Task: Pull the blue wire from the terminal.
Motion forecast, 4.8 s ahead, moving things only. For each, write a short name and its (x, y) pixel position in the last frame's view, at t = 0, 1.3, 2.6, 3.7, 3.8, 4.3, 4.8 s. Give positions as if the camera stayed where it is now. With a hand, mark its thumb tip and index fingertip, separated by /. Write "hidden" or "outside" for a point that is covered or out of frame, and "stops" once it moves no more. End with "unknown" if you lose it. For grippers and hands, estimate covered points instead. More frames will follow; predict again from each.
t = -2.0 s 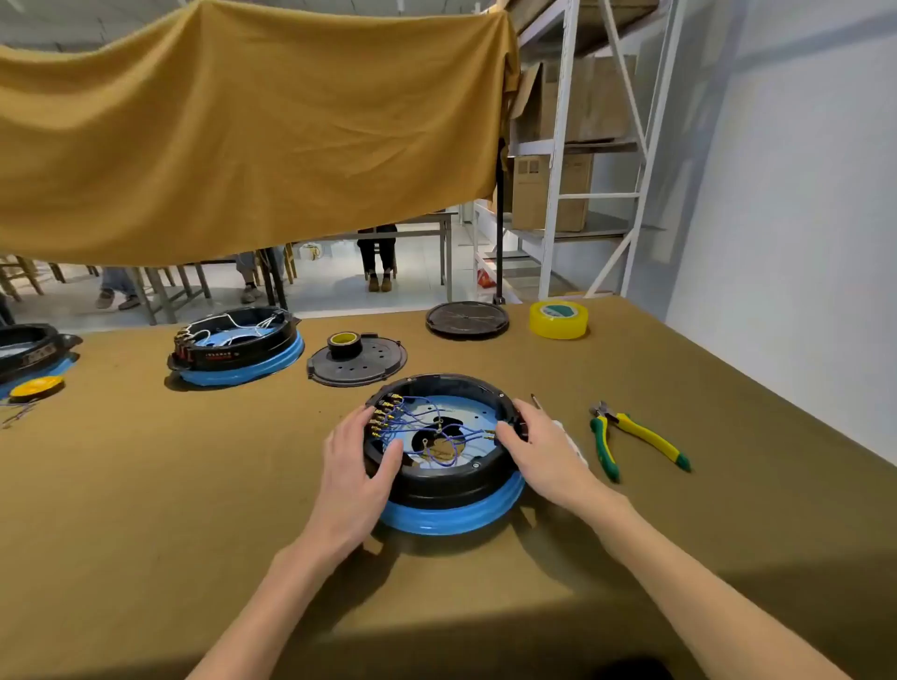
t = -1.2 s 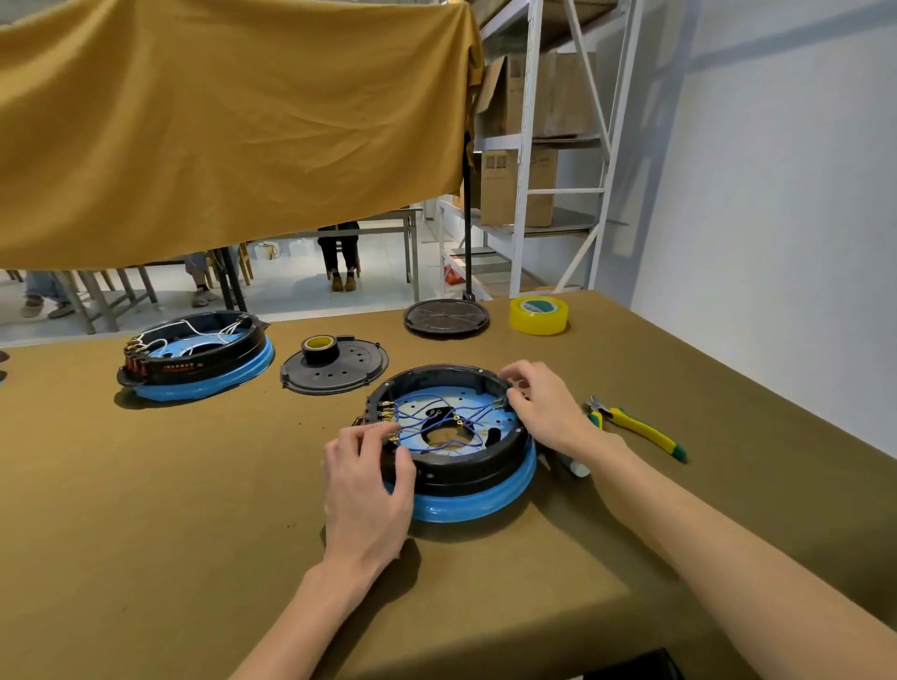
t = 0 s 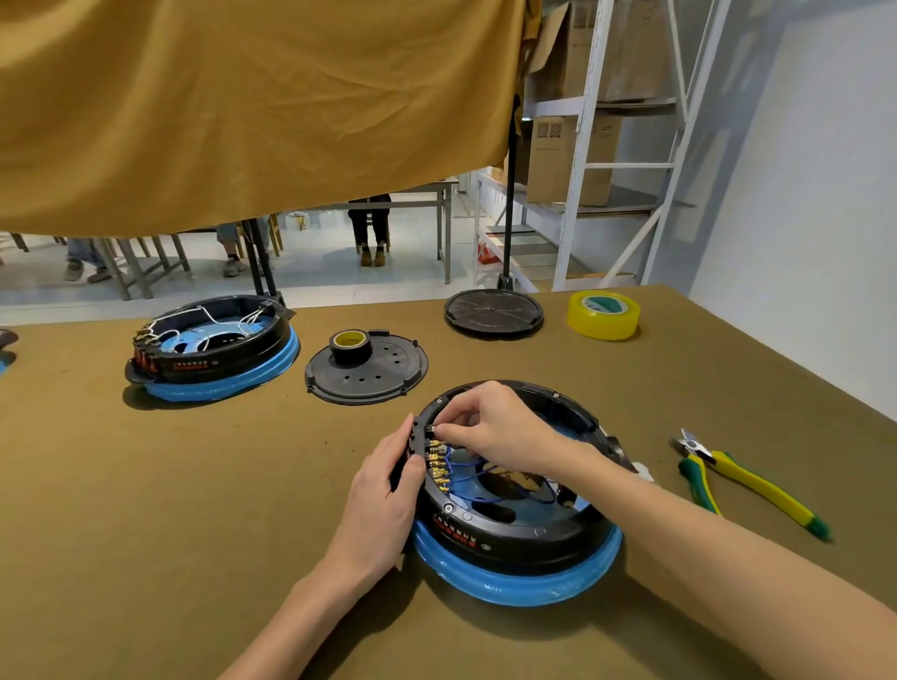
right hand: (434, 423)/(433, 428) (437, 427)/(433, 428) (438, 423)/(432, 425) (434, 441)/(440, 449) (434, 442)/(439, 451) (447, 438)/(445, 449) (447, 437)/(445, 451)

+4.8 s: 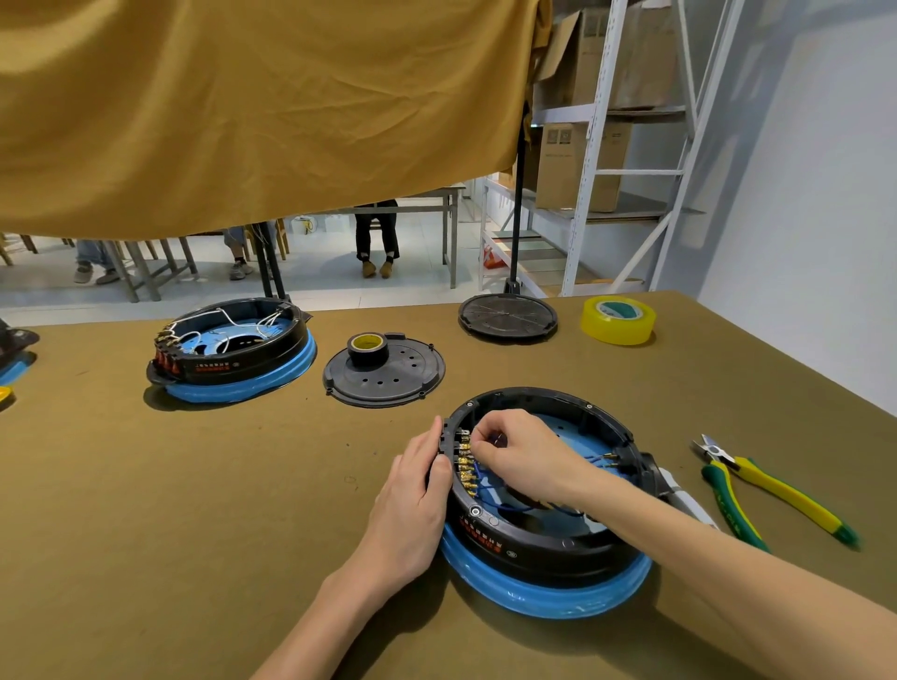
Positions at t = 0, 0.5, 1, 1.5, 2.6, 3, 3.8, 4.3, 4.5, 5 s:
left hand: (446, 444)/(439, 408) (473, 448)/(438, 401) (467, 444)/(439, 397) (467, 441)/(440, 396) (461, 441)/(441, 397) (444, 434)/(441, 401) (443, 443)/(439, 403) stops
right hand: (472, 440)/(471, 454) (472, 442)/(468, 450) (464, 442)/(459, 443) (462, 441)/(457, 441) (464, 439)/(460, 440) (472, 438)/(465, 434) (461, 456)/(455, 455) stops

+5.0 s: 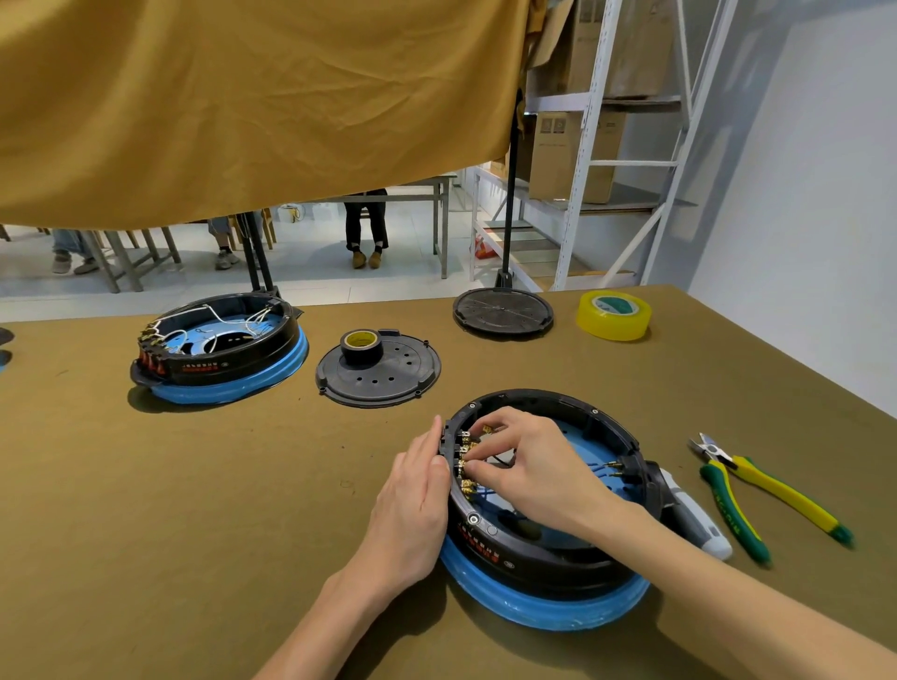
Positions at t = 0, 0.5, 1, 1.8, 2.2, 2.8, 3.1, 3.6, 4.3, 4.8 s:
short blue wire with brass connectors: (491, 458) (494, 459) (493, 470) (514, 359) (495, 402) (532, 407) (643, 379) (644, 390) (646, 405) (646, 405)
short blue wire with brass connectors: hidden hidden hidden hidden hidden hidden (512, 465) (512, 465) (487, 452) (480, 452)
left hand: (443, 450)/(439, 408) (444, 451)/(440, 408) (444, 451)/(440, 410) (454, 438)/(463, 421) (493, 404)/(527, 415) (504, 410)/(520, 416) (462, 437)/(470, 400) (448, 442)/(461, 407) (447, 449)/(455, 411) (448, 455)/(452, 414)
right hand: (463, 460)/(458, 462) (472, 459)/(471, 463) (467, 487)/(463, 486) (516, 351)/(505, 361) (483, 392)/(478, 392) (554, 410)/(546, 422) (655, 374)/(647, 385) (623, 382)/(606, 377) (474, 434)/(473, 433) (466, 443)/(461, 442)

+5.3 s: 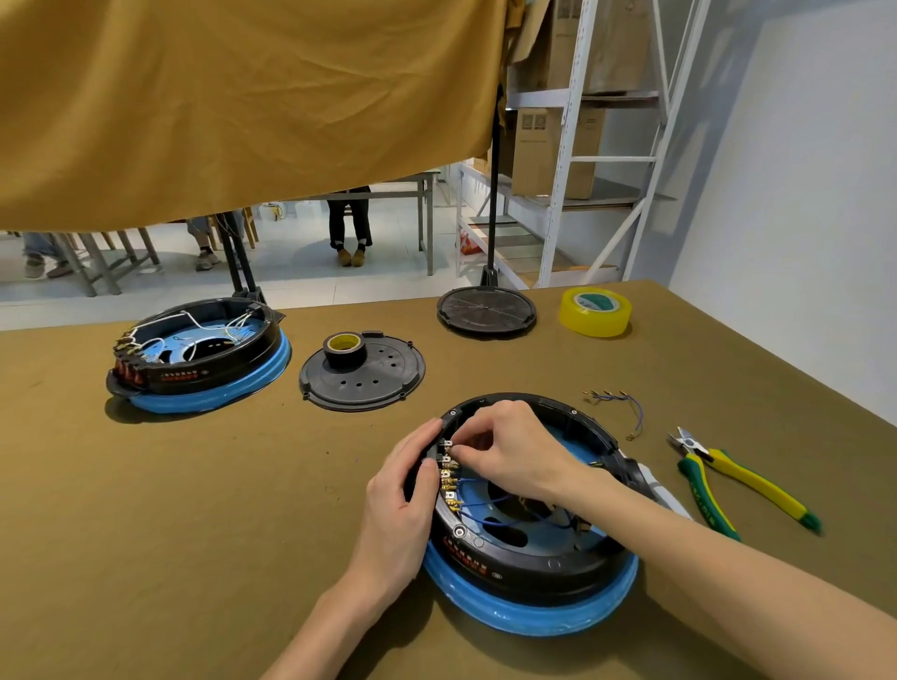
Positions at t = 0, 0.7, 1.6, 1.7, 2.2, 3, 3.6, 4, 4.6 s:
short blue wire with brass connectors: (464, 451) (465, 451) (467, 460) (468, 460) (470, 459) (555, 428) (618, 405) stops
short blue wire with brass connectors: hidden hidden hidden hidden hidden (496, 498) (496, 498) (472, 474) (470, 474)
right hand: (452, 443)/(445, 439) (453, 443)/(452, 445) (457, 456)/(452, 452) (452, 460)/(450, 459) (449, 459)/(450, 460) (561, 341)/(576, 329) (491, 422)/(490, 427) (453, 471)/(453, 473) (454, 468)/(456, 475)

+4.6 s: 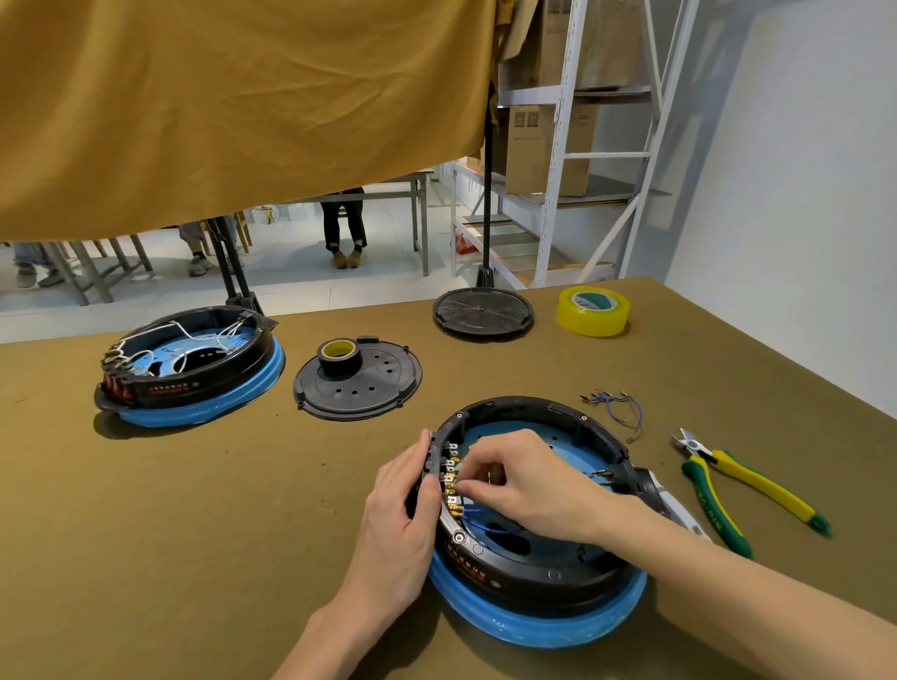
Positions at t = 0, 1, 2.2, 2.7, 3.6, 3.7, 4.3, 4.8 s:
short blue wire with brass connectors: (471, 485) (480, 471) (616, 406) stops
thin blue wire with brass connectors: hidden hidden (507, 528) (476, 503) (498, 465) (502, 467) (480, 499) (475, 501)
right hand: (454, 480)/(456, 487) (470, 471)/(472, 482) (498, 427)/(490, 429) (458, 495)/(458, 503) (479, 459)/(485, 468) (484, 455)/(489, 467) (464, 492)/(471, 502) (458, 495)/(467, 501)

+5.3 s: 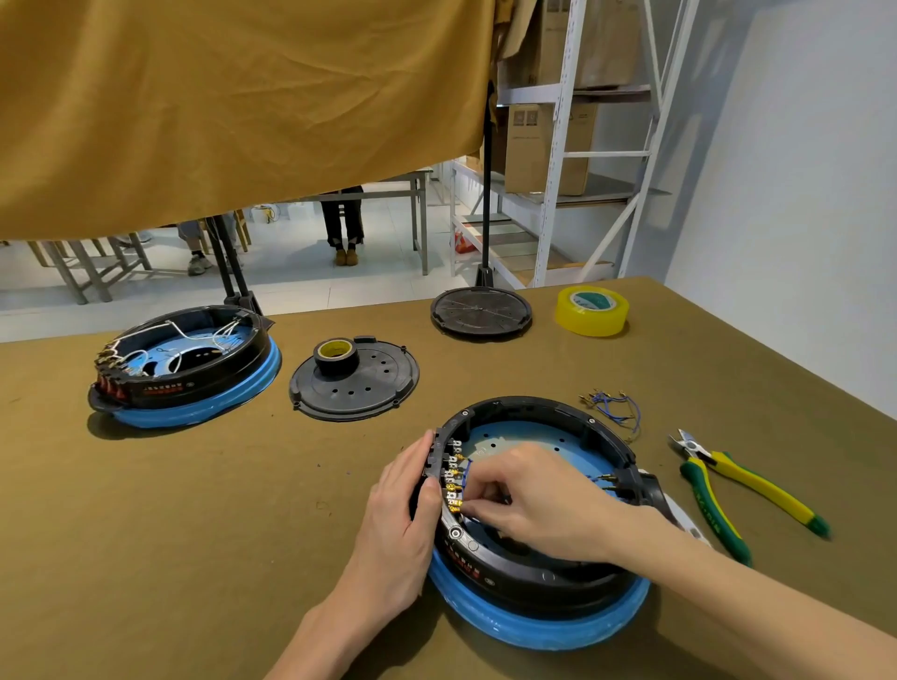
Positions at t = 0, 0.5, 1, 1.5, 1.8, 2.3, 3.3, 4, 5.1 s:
round black and blue housing with blue wiring: (538, 522) (540, 522) (541, 523) (512, 534) (477, 534) (471, 536) stops
thin blue wire with brass connectors: (475, 505) (534, 404) (608, 383) (662, 406) stops
left hand: (436, 469)/(431, 424) (440, 469)/(434, 424) (438, 466)/(431, 423) (442, 460)/(450, 418) (557, 482)/(555, 459) (554, 476)/(547, 477) (548, 469)/(544, 479) (547, 470)/(543, 479) (534, 462)/(532, 472)
right hand: (460, 502)/(472, 514) (522, 394)/(517, 403) (600, 366)/(591, 367) (549, 408)/(528, 402) (528, 414)/(504, 410) stops

